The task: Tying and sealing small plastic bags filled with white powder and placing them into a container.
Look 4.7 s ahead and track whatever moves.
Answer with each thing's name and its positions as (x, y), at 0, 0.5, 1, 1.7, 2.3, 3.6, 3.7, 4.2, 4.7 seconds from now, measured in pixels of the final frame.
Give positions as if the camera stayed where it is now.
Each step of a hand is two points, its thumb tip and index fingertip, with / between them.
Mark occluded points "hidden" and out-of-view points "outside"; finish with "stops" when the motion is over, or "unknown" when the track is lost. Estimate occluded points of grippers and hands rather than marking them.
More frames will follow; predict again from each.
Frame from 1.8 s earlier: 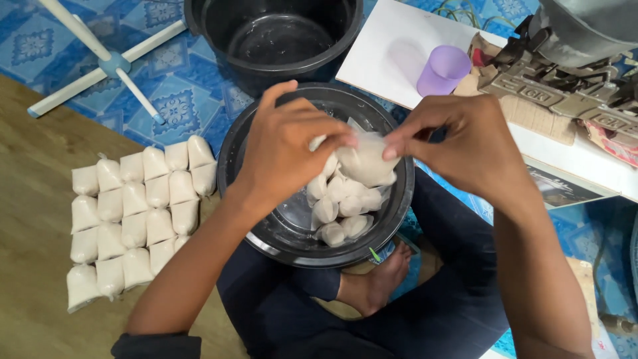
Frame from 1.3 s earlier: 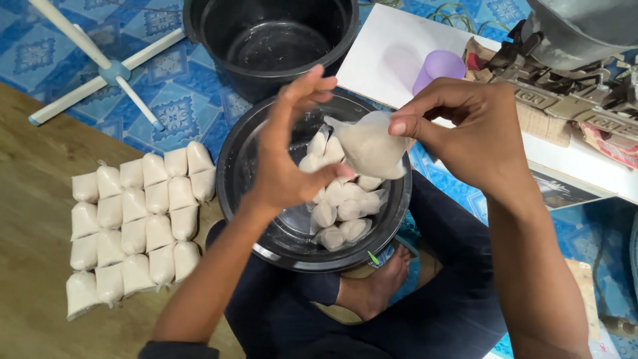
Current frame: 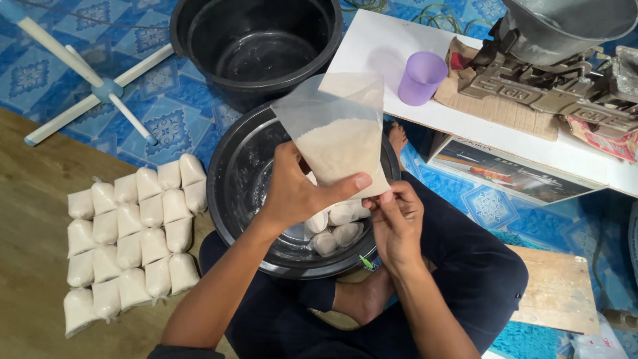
clear plastic bag of white powder: (340, 148) (342, 145) (344, 145) (356, 135) (370, 148) (357, 166) (357, 171) (360, 173) (353, 176)
left hand: (368, 190)/(352, 144) (365, 188)/(352, 146) (363, 187)/(347, 154) (344, 189)/(333, 109) (357, 198)/(346, 143) (360, 181)/(342, 130) (360, 162)/(353, 148) (352, 157)/(345, 154) (348, 156)/(347, 154)
right hand: (385, 192)/(381, 192) (365, 192)/(371, 171) (358, 189)/(369, 166) (368, 175)/(379, 150) (374, 174)/(384, 150) (381, 153)/(382, 131) (380, 152)/(380, 132) (376, 181)/(378, 134) (368, 155)/(367, 144)

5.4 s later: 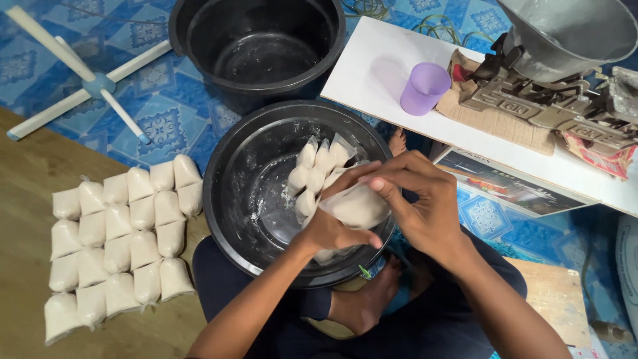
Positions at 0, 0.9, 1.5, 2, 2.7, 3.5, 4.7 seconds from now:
clear plastic bag of white powder: (356, 203) (361, 229) (357, 238) (360, 242) (367, 265) (357, 252) (354, 218)
left hand: (387, 252)/(377, 164) (368, 257)/(375, 221) (368, 268)/(370, 238) (367, 278)/(367, 243) (364, 300)/(368, 261) (360, 286)/(385, 245) (367, 241)/(368, 212)
right hand: (371, 177)/(367, 182) (384, 276)/(393, 212) (365, 268)/(402, 251) (374, 259)/(416, 262) (403, 289)/(434, 284) (376, 273)/(426, 280) (378, 223)/(382, 169)

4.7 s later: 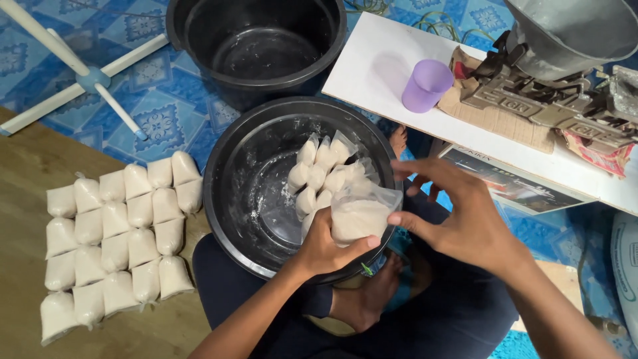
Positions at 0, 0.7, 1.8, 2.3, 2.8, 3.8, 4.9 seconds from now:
clear plastic bag of white powder: (361, 215) (359, 220) (372, 247) (368, 246) (368, 254) (370, 247) (380, 225)
left hand: (375, 239)/(375, 210) (384, 241)/(382, 200) (381, 268)/(384, 232) (379, 273)/(383, 236) (375, 285)/(374, 238) (383, 274)/(378, 238) (367, 219)/(363, 214)
right hand: (388, 221)/(392, 166) (376, 199)/(375, 199) (387, 278)/(424, 258) (395, 261)/(428, 266) (403, 272)/(441, 272) (402, 262)/(427, 267) (401, 213)/(398, 221)

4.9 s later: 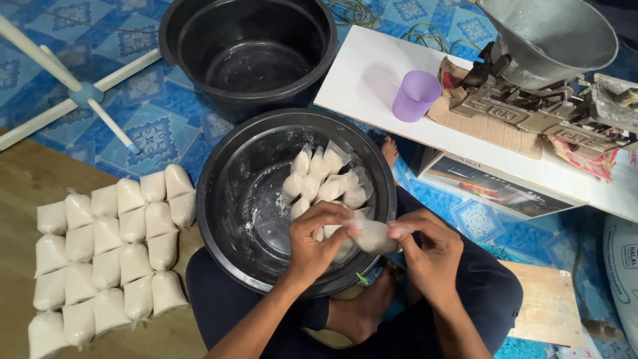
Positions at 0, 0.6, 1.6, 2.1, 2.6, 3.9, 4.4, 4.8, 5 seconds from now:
clear plastic bag of white powder: (372, 235) (366, 240) (361, 252) (372, 262) (373, 273) (365, 230) (377, 204) (406, 189) (418, 187)
left hand: (358, 230)/(355, 225) (368, 231)/(369, 229) (371, 290)/(381, 210) (393, 279)/(368, 262) (383, 296)/(362, 273) (382, 238)/(358, 236) (407, 205)/(384, 193) (424, 196)/(415, 168) (418, 189)/(411, 167)
right hand: (392, 224)/(389, 231) (376, 272)/(383, 217) (371, 256)/(412, 261) (377, 259)/(438, 271) (388, 275)/(442, 269) (442, 222)/(407, 195) (400, 193)/(406, 187) (417, 180)/(422, 183) (421, 178)/(424, 178)

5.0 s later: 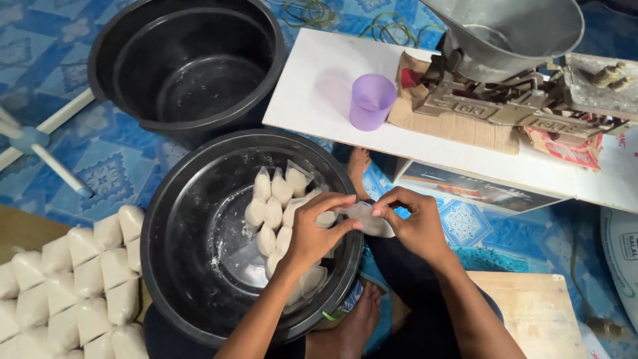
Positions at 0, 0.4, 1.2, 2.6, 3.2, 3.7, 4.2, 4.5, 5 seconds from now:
clear plastic bag of white powder: (367, 219) (367, 222) (367, 226) (365, 228) (365, 228) (359, 230) (357, 229) (365, 231) (363, 229)
left hand: (366, 222)/(356, 198) (352, 214)/(354, 203) (353, 216)/(360, 213) (365, 242)/(355, 204) (357, 237)/(341, 218) (343, 238)/(327, 231) (336, 225)/(321, 230) (369, 255)/(345, 211) (345, 231)/(330, 236)
right hand: (371, 208)/(374, 208) (379, 211)/(381, 208) (384, 215)/(389, 209) (369, 221)/(368, 219) (381, 222)/(381, 225) (382, 225)/(380, 228) (375, 228)/(377, 228) (375, 226)/(378, 226) (380, 226)/(382, 228)

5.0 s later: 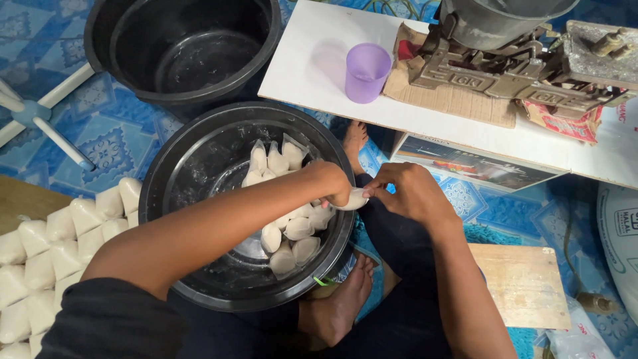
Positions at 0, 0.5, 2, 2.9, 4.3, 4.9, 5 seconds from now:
clear plastic bag of white powder: (354, 199) (358, 202) (356, 236) (332, 248) hidden (341, 204) (342, 212)
left hand: (339, 204)/(324, 209) (344, 213)/(332, 206) (343, 245)/(332, 239) (331, 238)/(313, 246) (384, 310)/(397, 215) (310, 182)/(299, 188) (318, 182)/(305, 185)
right hand: (369, 193)/(371, 194) (362, 216)/(375, 194) (361, 226)/(377, 238) (333, 240)/(368, 261) (380, 182)/(373, 205) (381, 176)/(376, 193) (397, 183)/(384, 196)

